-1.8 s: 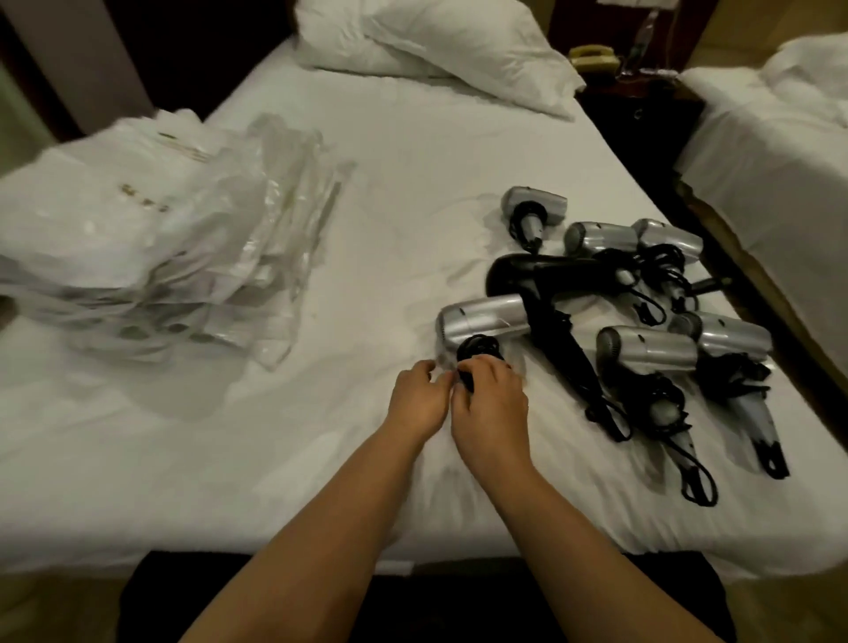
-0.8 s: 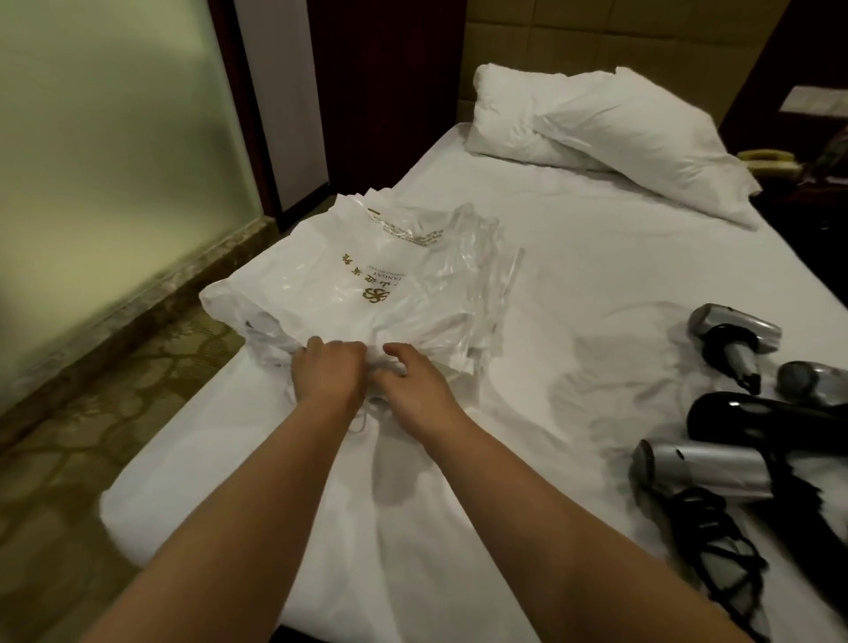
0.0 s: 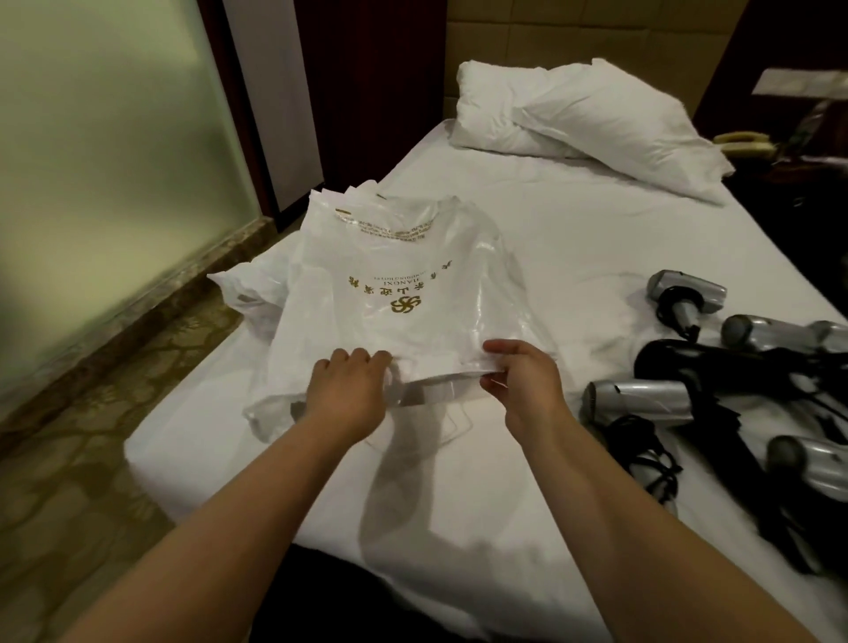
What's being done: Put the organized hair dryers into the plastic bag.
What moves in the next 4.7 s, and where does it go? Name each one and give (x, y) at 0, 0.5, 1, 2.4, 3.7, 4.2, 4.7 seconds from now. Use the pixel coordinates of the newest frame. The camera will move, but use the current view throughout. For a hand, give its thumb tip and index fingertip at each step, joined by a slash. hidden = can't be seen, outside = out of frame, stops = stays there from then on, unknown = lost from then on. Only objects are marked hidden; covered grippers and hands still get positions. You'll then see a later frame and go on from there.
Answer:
white plastic bag with gold logo: (404, 292) (402, 309) (389, 304) (431, 353) (648, 426) (608, 446) (578, 462)
left hand: (382, 385)/(388, 346) (424, 292)/(414, 259) (393, 308)/(373, 302) (489, 398)/(488, 396) (742, 486)/(724, 540) unknown
right hand: (499, 373)/(484, 348) (480, 357)/(482, 317) (445, 398)/(406, 356) (640, 499)/(683, 475) unknown

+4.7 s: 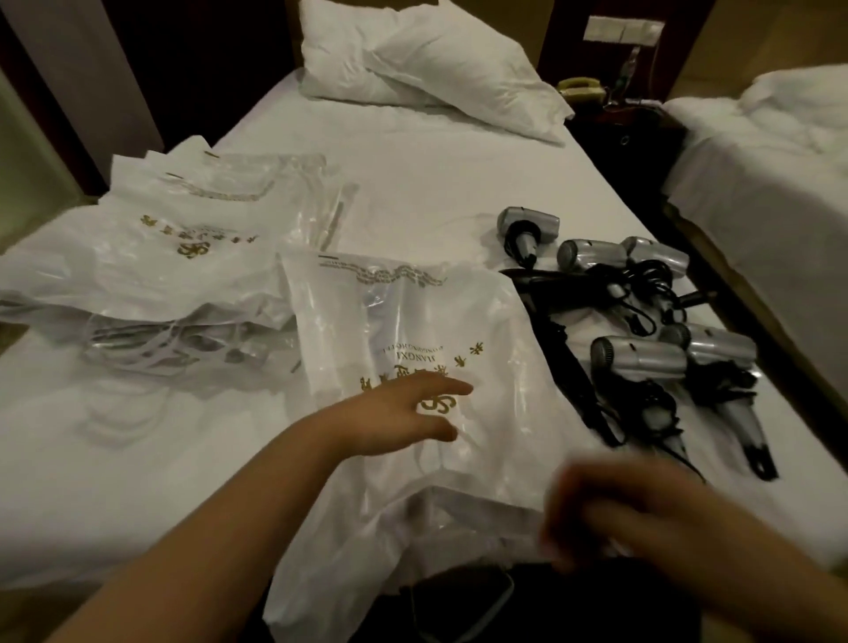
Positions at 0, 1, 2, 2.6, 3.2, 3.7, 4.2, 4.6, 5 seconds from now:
white plastic bag with gold logo: (424, 398) (405, 396) (408, 291) (414, 381) (399, 383) (402, 383) (403, 375) (430, 223) (444, 172)
left hand: (461, 425)/(478, 378) (343, 382)/(279, 348) (301, 298)/(295, 266) (301, 334)/(274, 294) (384, 384)/(361, 369) (358, 381)/(295, 357) (360, 402)/(368, 393) (393, 241)/(400, 237) (418, 177)/(422, 181)
right hand: (539, 492)/(524, 534) (495, 374)/(527, 346) (493, 300)/(498, 283) (525, 448)/(541, 435) (417, 376)/(433, 343) (461, 388)/(497, 361) (445, 400)/(459, 352) (470, 240)/(481, 208) (475, 179)/(482, 155)

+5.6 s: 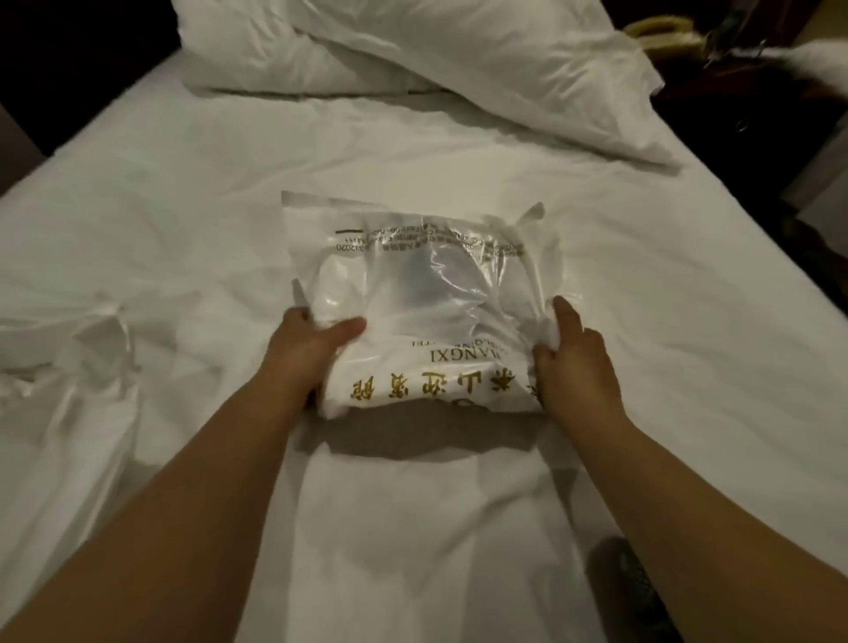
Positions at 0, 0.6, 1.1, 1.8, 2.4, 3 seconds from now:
white plastic bag with gold logo: (431, 312) (438, 351) stops
left hand: (364, 323)/(334, 313) outside/(324, 635) unknown
right hand: (539, 339)/(557, 292) outside unknown

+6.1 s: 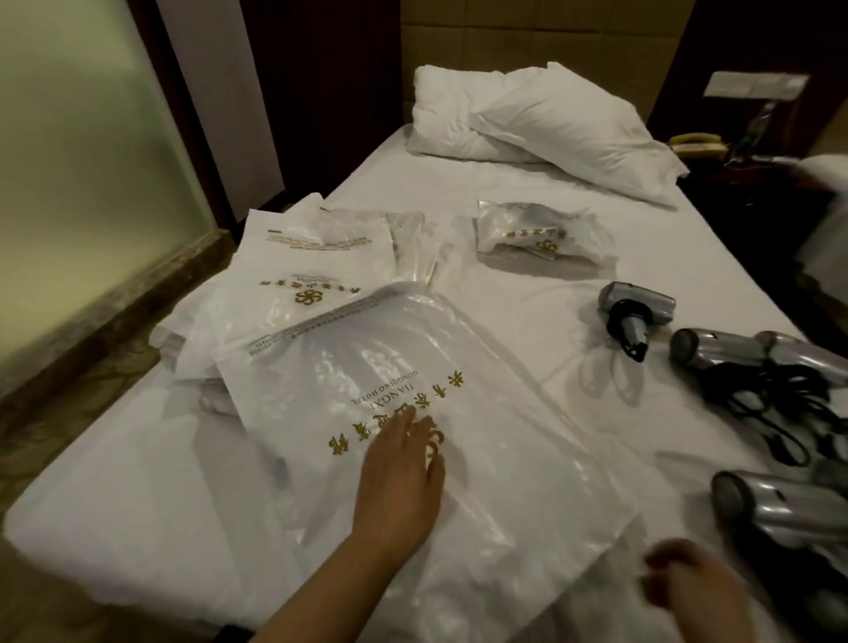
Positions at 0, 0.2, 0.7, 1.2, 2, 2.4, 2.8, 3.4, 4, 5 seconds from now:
white plastic bag with gold logo: (417, 437) (406, 437) (407, 447) (404, 445) (372, 381) (381, 402) (400, 468) (400, 457) (400, 466) (475, 501)
left hand: (436, 440)/(428, 398) (445, 502)/(426, 451) (399, 494)/(332, 458) (345, 499)/(278, 505) (262, 401)/(264, 397) (287, 477)/(280, 436) (286, 552)/(240, 523) (395, 464)/(377, 421) (362, 492)/(296, 450) (411, 527)/(407, 467)
right hand: (659, 556)/(638, 541) (526, 446)/(504, 416) (465, 451)/(484, 402) (489, 428)/(545, 389) (486, 356)/(487, 364) (503, 415)/(501, 388) (557, 539)/(560, 512) (417, 477)/(424, 420) (456, 466)/(504, 426) (562, 520)/(537, 454)

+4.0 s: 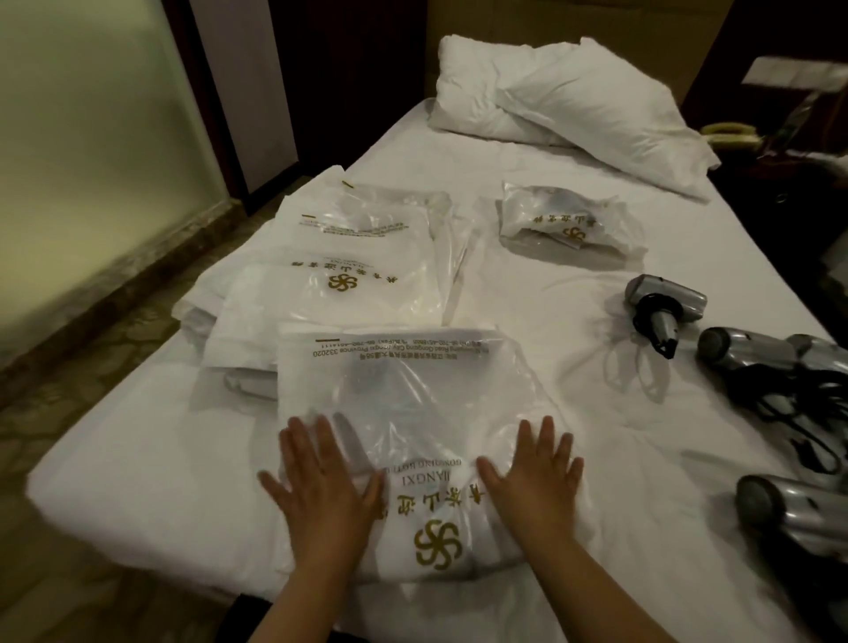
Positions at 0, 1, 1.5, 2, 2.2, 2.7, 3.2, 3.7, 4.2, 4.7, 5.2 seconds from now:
white plastic bag with gold logo: (424, 451) (510, 491) (645, 317) (724, 224) (721, 219) (685, 247) (701, 242) stops
white plastic bag with gold logo: (331, 276) (331, 276) (331, 276) (331, 276) (331, 276) (331, 276) (331, 276) (331, 276) (331, 276) (341, 283) (359, 318)
left hand: (385, 474)/(319, 428) (447, 514)/(436, 452) (611, 312)/(586, 300) (672, 227)/(679, 216) (675, 223)/(678, 213) (646, 246)/(642, 239) (672, 269)/(664, 252) (602, 347)/(605, 325) (410, 387)/(416, 361) (325, 367)/(330, 356) (396, 385)/(399, 386)
right hand: (479, 454)/(528, 417) (599, 516)/(571, 448) (703, 339)/(705, 304) (772, 242)/(780, 213) (770, 233)/(779, 208) (742, 262)/(772, 254) (717, 277)/(733, 248) (615, 348)/(604, 332) (440, 398)/(433, 383) (390, 403)/(388, 390) (439, 411)/(437, 407)

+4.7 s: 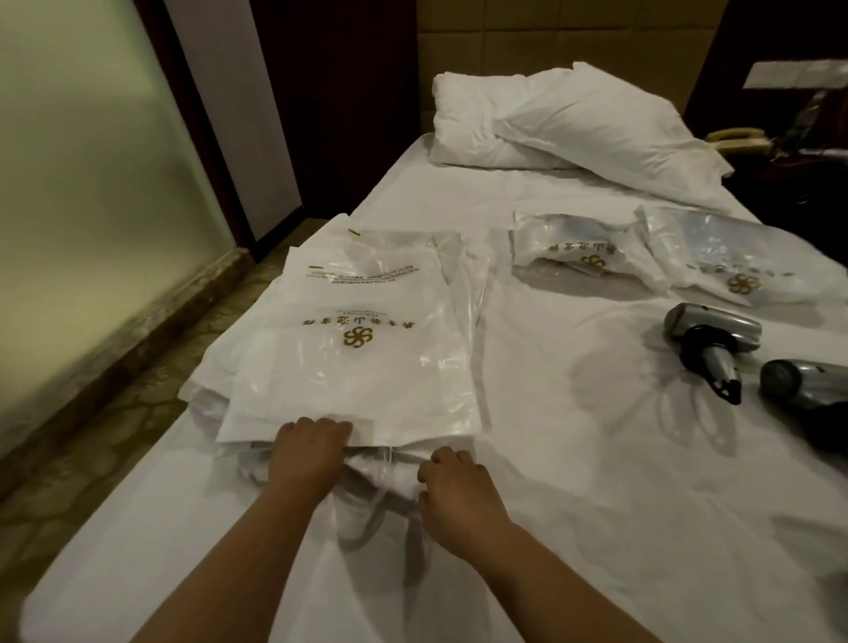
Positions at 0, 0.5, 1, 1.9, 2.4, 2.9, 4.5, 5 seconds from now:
silver hair dryer: (710, 342) (710, 342) (710, 342) (710, 342) (710, 342) (707, 393) hidden hidden
white plastic bag with gold logo: (358, 345) (383, 377) (411, 415) (404, 430) (398, 440) (392, 452) hidden hidden
left hand: (347, 445)/(351, 430) (433, 473)/(435, 472) (507, 574)/(509, 546) (572, 531)/(584, 506) unknown
right hand: (426, 489)/(421, 470) (485, 498)/(480, 490) (566, 533)/(549, 538) (707, 517)/(697, 516) (732, 364)/(723, 379) (723, 441)/(714, 447) unknown

